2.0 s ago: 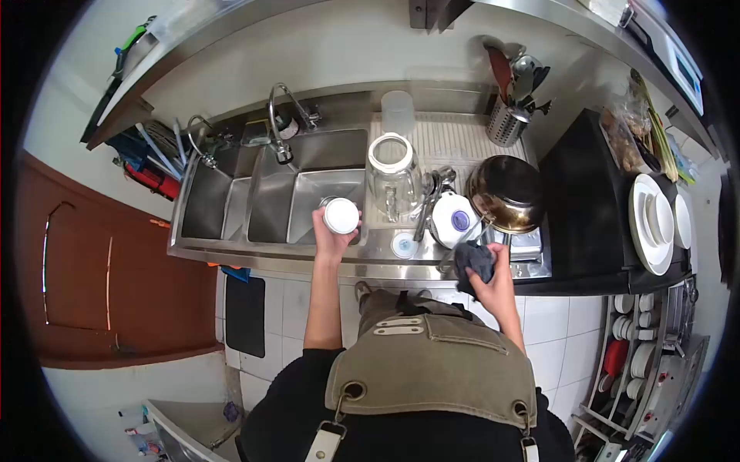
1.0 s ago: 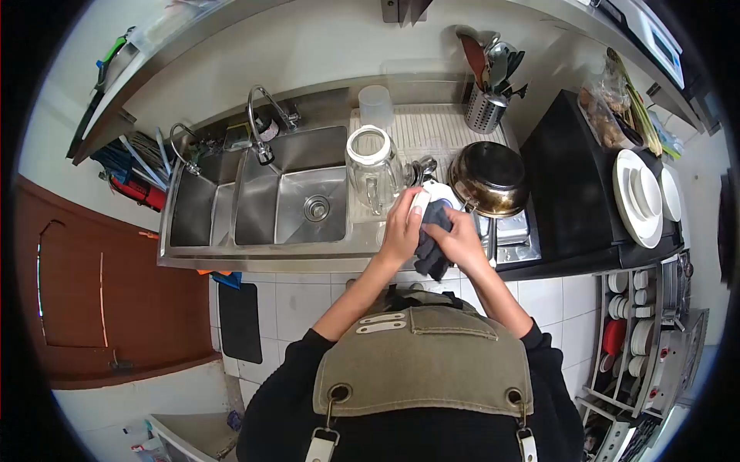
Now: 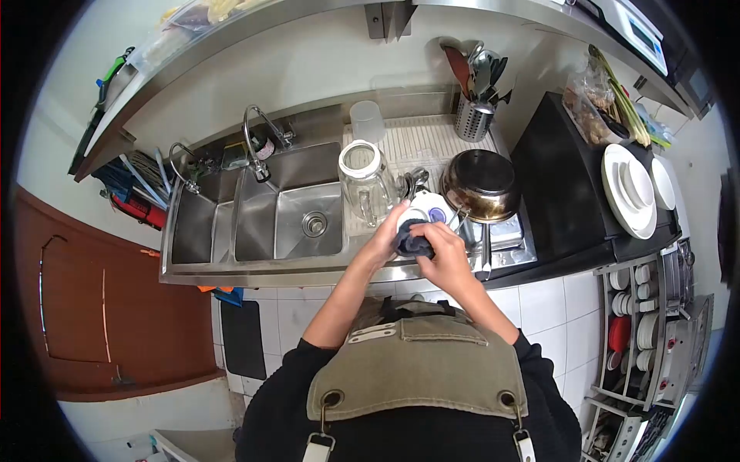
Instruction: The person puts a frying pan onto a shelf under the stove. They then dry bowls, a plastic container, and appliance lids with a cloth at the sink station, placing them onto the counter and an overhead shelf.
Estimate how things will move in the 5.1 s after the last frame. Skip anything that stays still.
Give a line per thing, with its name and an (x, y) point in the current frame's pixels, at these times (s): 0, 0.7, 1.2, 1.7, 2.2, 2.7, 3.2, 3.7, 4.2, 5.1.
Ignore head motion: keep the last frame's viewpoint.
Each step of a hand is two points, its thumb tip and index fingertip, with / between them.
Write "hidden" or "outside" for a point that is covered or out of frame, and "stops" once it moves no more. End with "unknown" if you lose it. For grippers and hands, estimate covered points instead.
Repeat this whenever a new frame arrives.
dark grey cloth: (412, 241) (460, 203) (487, 191) (470, 209) (515, 252) (491, 304) (624, 246) (653, 207) (654, 202) (586, 235)
small white bowl: (409, 223) (430, 225) (453, 201) (449, 217) (493, 253) (495, 263) (642, 211) (644, 186) (640, 178) (636, 182)
small white bowl: (386, 248) (386, 248) (386, 248) (386, 248) (386, 248) (386, 248) (386, 248) (385, 248) (391, 248) (374, 230)
left hand: (405, 201)/(426, 213) (412, 208)/(418, 199) (431, 191)/(431, 192) (427, 191)/(446, 179) (473, 227)/(479, 238) (481, 240)/(481, 248) (398, 230)/(401, 221) (382, 256)/(373, 236) (397, 258)/(388, 233) (300, 232)/(297, 233)
right hand: (424, 251)/(419, 232) (462, 199)/(445, 193) (477, 195)/(472, 185) (473, 212)/(459, 200) (521, 244)/(502, 245) (505, 273)/(508, 269) (646, 216)/(654, 216) (650, 187)/(651, 195) (651, 178)/(648, 190) (600, 196)/(584, 196)

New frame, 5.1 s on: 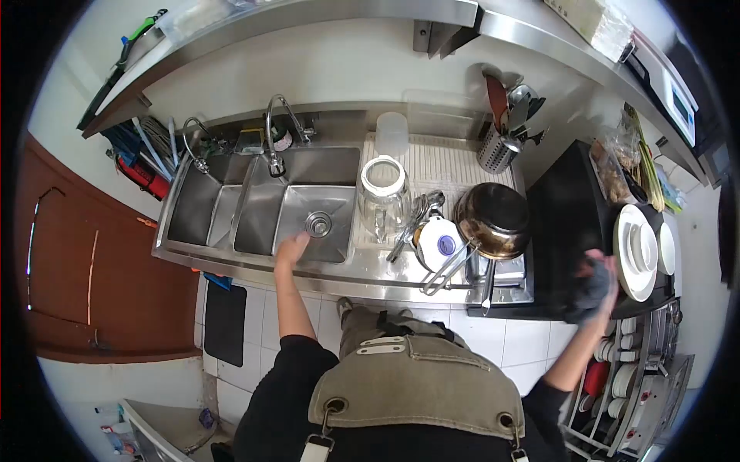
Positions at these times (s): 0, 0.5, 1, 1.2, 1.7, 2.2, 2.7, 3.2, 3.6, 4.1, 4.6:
dark grey cloth: (589, 291) (451, 279) (424, 255) (422, 265) (448, 284) (451, 272) (456, 297) (487, 271) (464, 285) (438, 309) (454, 310)
small white bowl: (385, 249) (376, 235) (414, 249) (416, 240) (443, 248) (448, 245) (457, 247) (463, 276) (443, 276) (440, 265) (436, 302)
left hand: (306, 236)/(302, 235) (355, 218)/(385, 216) (407, 233)/(425, 235) (407, 237)/(420, 228) (452, 256)/(455, 236) (436, 234)/(458, 234) (467, 249)/(470, 233) (464, 276)/(475, 251) (432, 259)/(456, 244) (413, 238)/(436, 238) (440, 288)/(436, 281)
right hand: (609, 257)/(595, 254) (465, 268)/(457, 252) (435, 269)/(428, 243) (427, 279)/(428, 264) (468, 252)/(455, 251) (457, 287)/(449, 265) (470, 291)/(469, 282) (507, 272)/(475, 251) (469, 268)/(450, 266) (448, 287)/(445, 269) (446, 305)/(439, 285)

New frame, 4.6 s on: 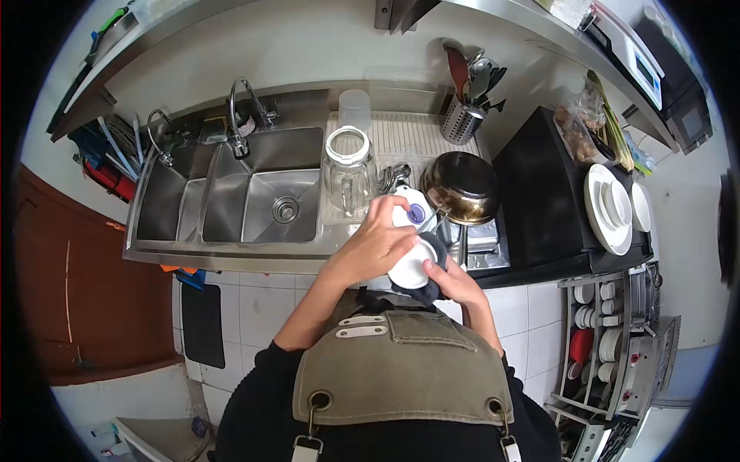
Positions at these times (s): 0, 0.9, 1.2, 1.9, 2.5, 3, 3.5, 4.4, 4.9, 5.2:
dark grey cloth: (431, 268) (653, 215) (638, 221) (629, 222) (577, 276) (483, 306) (466, 290) (481, 256) (482, 259) (462, 250)
small white bowl: (412, 262) (639, 207) (625, 207) (618, 204) stops
left hand: (415, 242)/(409, 238) (361, 203)/(355, 185) (364, 222)/(353, 200) (366, 225)/(354, 204) (382, 244)/(373, 218) (392, 234)/(380, 215) (370, 241)/(358, 223) (307, 182)/(299, 170) (340, 135)/(345, 131) (344, 142)/(353, 147)
right hand: (422, 262)/(413, 245) (649, 203)/(652, 222) (635, 203)/(646, 213) (626, 205)/(637, 211) (579, 256)/(578, 261) (482, 289)/(481, 298) (460, 276)/(463, 281) (475, 246)/(481, 248) (477, 248)/(484, 252) (456, 242)/(462, 246)

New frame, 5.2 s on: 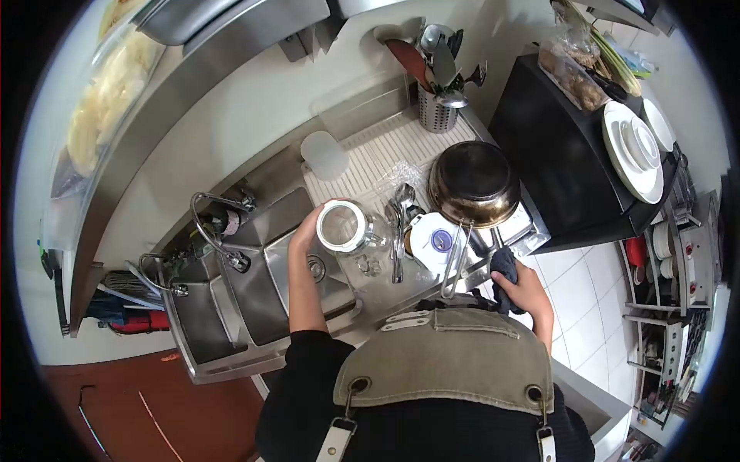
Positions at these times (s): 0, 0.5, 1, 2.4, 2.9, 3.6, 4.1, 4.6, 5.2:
dark grey cloth: (504, 277) (503, 284) (509, 287) (397, 334) (355, 344) (230, 326) (205, 309) (204, 320) (266, 368)
clear rectangular plastic lid: (356, 106) (356, 106) (359, 102) (283, 310) (253, 306) (221, 342) (243, 355) (236, 360) (227, 321)
left hand: (332, 206)/(344, 204) (331, 135)/(319, 116) (336, 106)/(333, 101) (269, 335)/(273, 321) (233, 323)/(230, 314) (201, 374)/(196, 355) (219, 386)/(218, 369) (214, 396)/(209, 383) (202, 362)/(196, 344)
right hand: (496, 275)/(502, 268) (495, 280)/(504, 275) (500, 281)/(510, 278) (387, 341)/(400, 322) (342, 342)/(364, 320) (252, 340)/(234, 335) (231, 318)/(202, 310) (236, 335)/(211, 338) (286, 377)/(272, 381)

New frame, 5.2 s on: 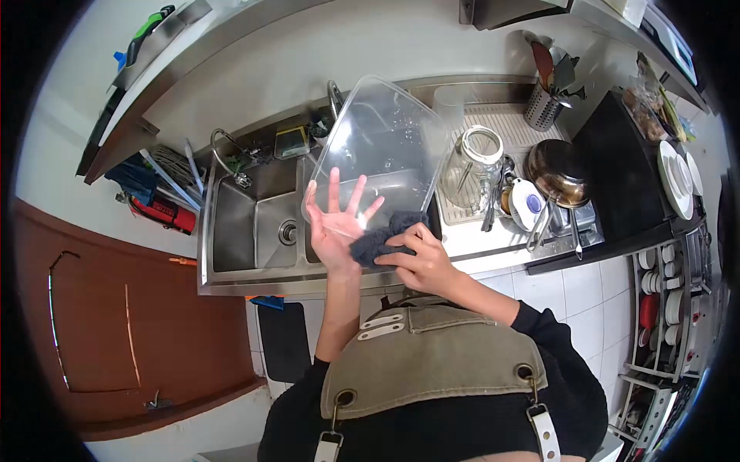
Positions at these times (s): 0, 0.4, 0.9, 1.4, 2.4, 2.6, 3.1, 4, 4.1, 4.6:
dark grey cloth: (384, 240) (465, 147) (424, 216) (424, 218) (558, 193) (547, 223) (570, 180) (593, 156) (586, 158) (628, 145)
clear rectangular plastic lid: (377, 164) (401, 177) (369, 149) (406, 158) (499, 138) (485, 145) (561, 179) (609, 184) (604, 190) (590, 168)
left hand: (305, 208)/(314, 181) (324, 211)/(338, 186) (295, 196)/(301, 171) (324, 191)/(327, 171) (384, 184)/(394, 187) (451, 206)/(461, 161) (530, 238)/(537, 186) (557, 221)/(570, 175) (555, 221)/(571, 187) (546, 209)/(573, 163)
right hand: (402, 258)/(387, 257) (482, 154)/(474, 137) (444, 204)/(432, 192) (424, 219)/(417, 207) (563, 203)/(565, 187) (523, 235)/(533, 223) (561, 204)/(569, 175) (587, 180)/(586, 157) (578, 183)/(576, 161) (634, 161)/(633, 145)

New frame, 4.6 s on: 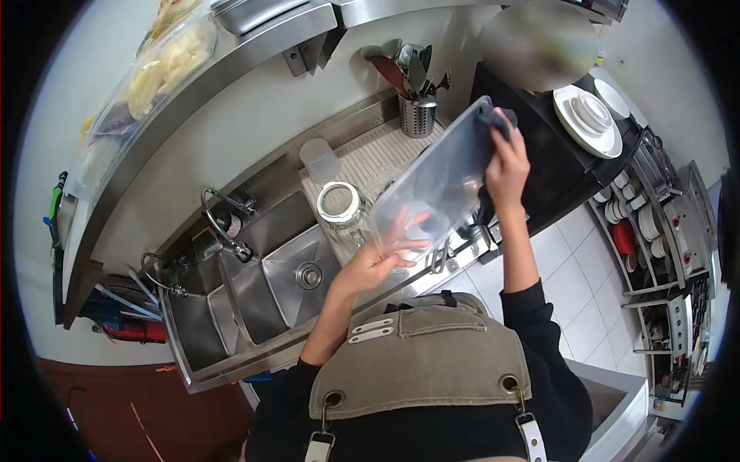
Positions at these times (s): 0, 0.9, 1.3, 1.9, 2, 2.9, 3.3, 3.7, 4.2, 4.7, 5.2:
dark grey cloth: (486, 133) (435, 200) (474, 230) (580, 260) (605, 262) (627, 151) (627, 155) (634, 160) (639, 164) (654, 188) (636, 211)
clear rectangular plastic lid: (434, 191) (473, 151) (447, 169) (546, 187) (594, 175) (625, 115) (618, 107) stops
left hand: (398, 255)/(401, 202) (431, 199)/(404, 158) (400, 205)/(390, 173) (455, 202)/(448, 165) (458, 193)/(451, 163) (304, 250)/(304, 234) (324, 252)/(325, 238) (334, 246)/(334, 232) (338, 251)/(339, 240) (291, 281)/(252, 288) (353, 280)/(353, 275)
right hand: (501, 146)/(492, 129) (427, 203)/(434, 189) (503, 197)/(489, 189) (593, 238)/(587, 231) (628, 235)/(623, 226) (631, 134)/(622, 136) (627, 126)/(620, 135) (628, 128)/(622, 141) (638, 131)/(634, 136) (655, 149)/(652, 158) (654, 181)/(642, 180)

